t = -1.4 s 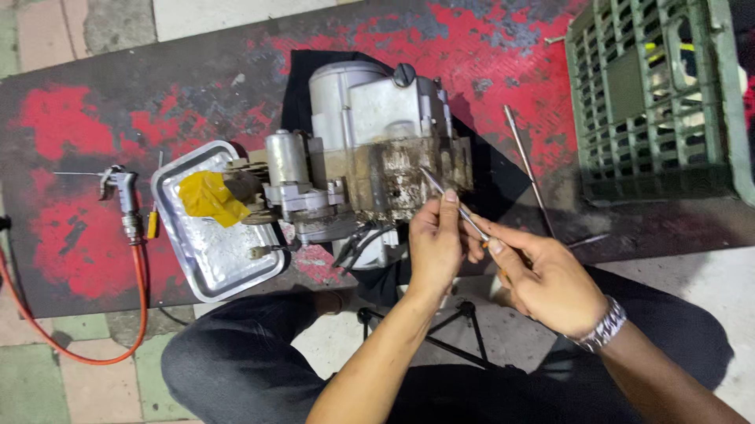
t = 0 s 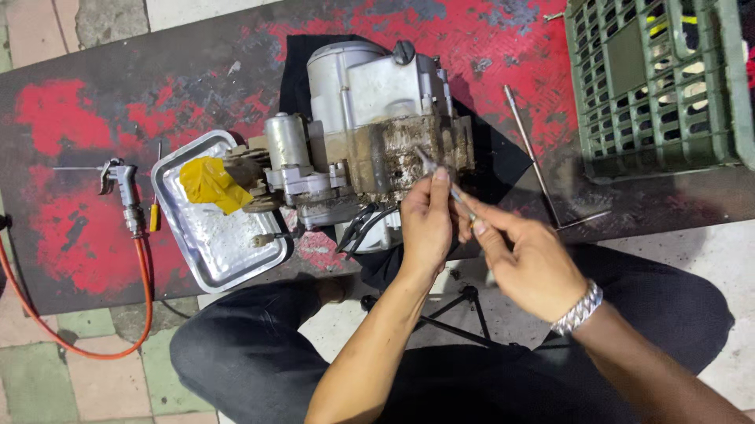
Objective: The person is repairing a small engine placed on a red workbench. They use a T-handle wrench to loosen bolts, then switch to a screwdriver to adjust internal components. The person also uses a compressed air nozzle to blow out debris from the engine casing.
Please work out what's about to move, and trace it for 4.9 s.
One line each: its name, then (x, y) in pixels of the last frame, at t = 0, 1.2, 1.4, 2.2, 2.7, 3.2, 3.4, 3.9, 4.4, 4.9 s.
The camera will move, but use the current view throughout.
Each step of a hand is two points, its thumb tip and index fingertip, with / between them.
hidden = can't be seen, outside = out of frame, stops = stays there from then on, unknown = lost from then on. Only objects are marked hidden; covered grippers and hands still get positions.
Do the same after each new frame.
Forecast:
left hand: (439, 173)/(458, 197) (434, 166)/(450, 196) (435, 165)/(452, 196) (444, 164)/(461, 192) (447, 166)/(462, 192) (431, 168)/(449, 199) (439, 162)/(455, 190) (452, 170)/(464, 202) (468, 177)/(472, 208) (461, 163)/(465, 194)
right hand: (474, 224)/(462, 198) (472, 218)/(458, 186) (475, 226)/(462, 199) (478, 226)/(461, 196) (477, 215)/(461, 188) (468, 218)/(457, 188) (475, 225)/(466, 200) (479, 229)/(469, 195) (493, 236)/(478, 210) (496, 214)/(486, 185)

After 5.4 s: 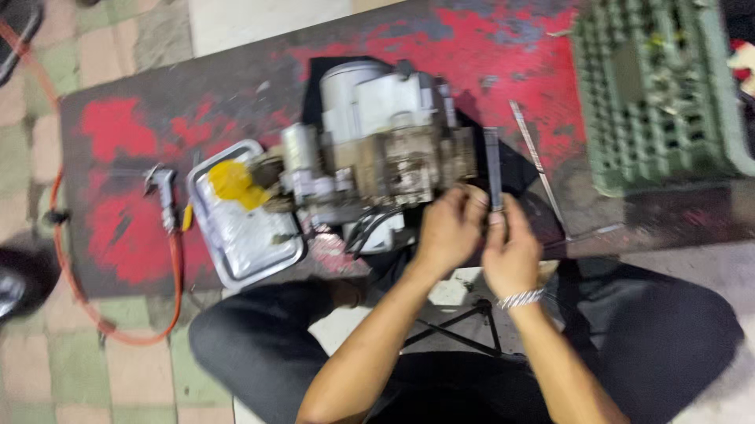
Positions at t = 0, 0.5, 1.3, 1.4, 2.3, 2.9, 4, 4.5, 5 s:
metal air blow gun with orange hose: (165, 193) (165, 193) (149, 182) (292, 263) (459, 373) (467, 404) (526, 347) (535, 351) (529, 355)
left hand: (481, 196)/(477, 199) (253, 302)/(261, 307) (144, 317)/(136, 310) (194, 352)/(180, 340) outside outside outside outside outside
right hand: (496, 214)/(506, 193) (401, 253)/(404, 244) (191, 319)/(202, 262) (215, 321)/(215, 270) (423, 392)/(411, 369) outside/(431, 412) (530, 343)/(507, 320) (550, 351)/(517, 319) (551, 338)/(519, 310)

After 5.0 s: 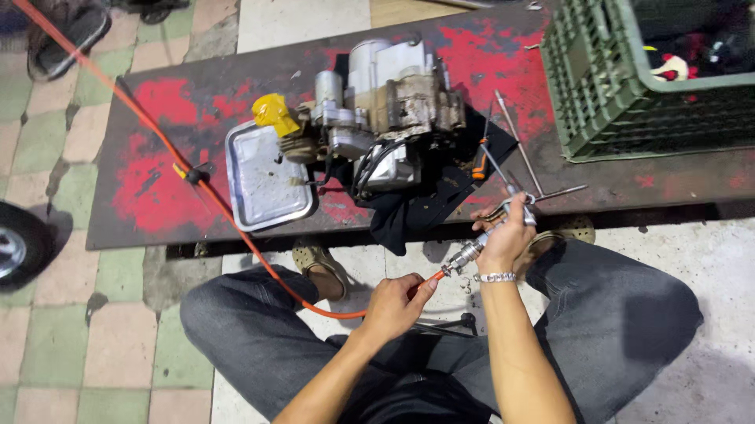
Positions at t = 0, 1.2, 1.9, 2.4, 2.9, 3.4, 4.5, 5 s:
thin screwdriver with yellow handle: (193, 186) (131, 172) (213, 163) (361, 148) (499, 152) (497, 152) (480, 154) (478, 160)
metal air blow gun with orange hose: (510, 217) (269, 171) (353, 121) stops
left hand: (434, 283)/(423, 292) (175, 191)/(165, 197) (171, 188)/(167, 195) (328, 206)/(333, 205) (480, 170)/(486, 178) (471, 172)/(473, 183) (454, 169)/(454, 184) (457, 169)/(456, 186)
right hand: (523, 194)/(500, 190) (255, 173)/(263, 172) (227, 183)/(214, 160) (410, 203)/(414, 208) (501, 183)/(492, 170) (490, 192)/(475, 181) (465, 196)/(455, 183) (461, 197)/(456, 186)

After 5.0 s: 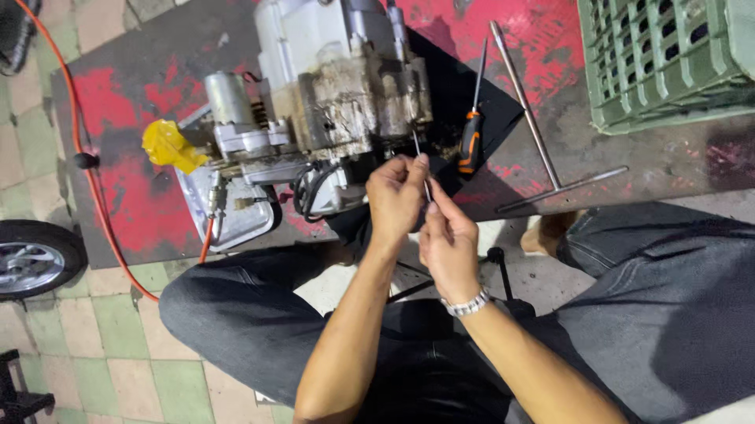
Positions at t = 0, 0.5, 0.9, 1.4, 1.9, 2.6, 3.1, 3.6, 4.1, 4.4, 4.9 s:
thin screwdriver with yellow handle: (427, 188) (436, 188) (418, 171) (425, 180) (417, 175) (449, 177) (435, 167) (426, 164) (424, 166) (430, 162) (433, 156)
left hand: (423, 158)/(426, 181) (425, 158)/(429, 182) (418, 142)/(418, 160) (423, 151)/(422, 168) (423, 149)/(417, 161) (445, 149)/(439, 160) (435, 134)/(430, 153) (427, 133)/(424, 149) (423, 131)/(421, 145) (428, 128)/(425, 143) (437, 115)/(429, 129)
right hand: (430, 208)/(425, 182) (445, 203)/(434, 179) (424, 191)/(419, 167) (428, 200)/(419, 172) (417, 196)/(418, 173) (436, 195)/(438, 172) (436, 184)/(431, 161) (431, 187)/(428, 159) (426, 182)/(424, 158) (427, 174)/(422, 148) (439, 170)/(433, 144)

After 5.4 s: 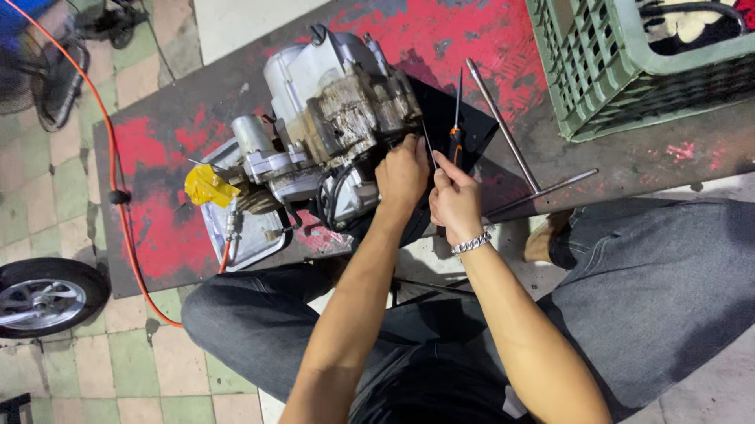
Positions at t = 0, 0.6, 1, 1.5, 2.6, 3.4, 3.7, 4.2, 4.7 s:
thin screwdriver with yellow handle: (433, 163) (463, 93) (444, 85) (457, 158) (429, 217) (419, 216) (445, 212) stops
left hand: (421, 141)/(415, 145) (371, 194)/(297, 196) (370, 205)/(293, 201) (378, 220)/(355, 210) (419, 203)/(430, 211) (412, 202)/(421, 213) (437, 196)/(438, 210) (435, 192)/(434, 207) (434, 191)/(433, 206)
right hand: (437, 172)/(433, 155) (451, 115)/(438, 117) (444, 97)/(440, 116) (458, 184)/(453, 188) (433, 233)/(429, 214) (430, 236)/(425, 215) (456, 234)/(449, 215) stops

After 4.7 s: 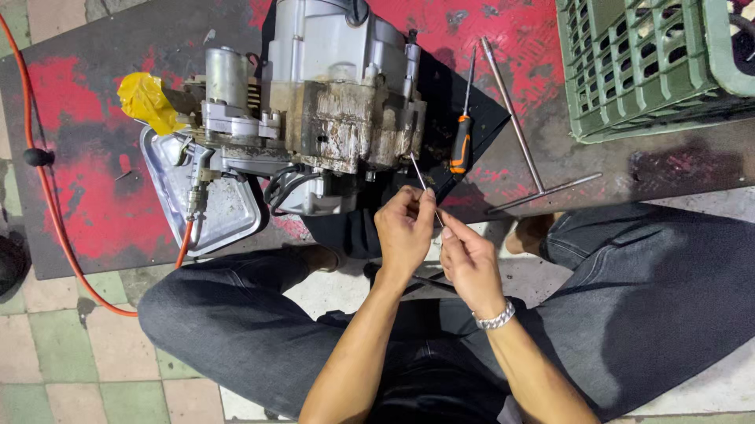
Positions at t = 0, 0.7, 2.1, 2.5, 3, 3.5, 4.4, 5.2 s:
thin screwdriver with yellow handle: (434, 208) (418, 208) (406, 207) (392, 203) (413, 208) (423, 213) (425, 206) (417, 208)
left hand: (430, 189)/(426, 205) (417, 193)/(416, 203) (403, 223)/(408, 231) (389, 223)/(392, 225) (414, 233)/(421, 230) (435, 242)/(431, 224) (435, 230)/(438, 216) (426, 232)/(426, 219)
right hand: (446, 232)/(437, 211) (425, 246)/(428, 218) (411, 179)/(399, 188) (402, 175)/(389, 183) (416, 177)/(403, 187) (423, 171)/(408, 185) (420, 157)/(411, 180) (414, 157)/(407, 180)

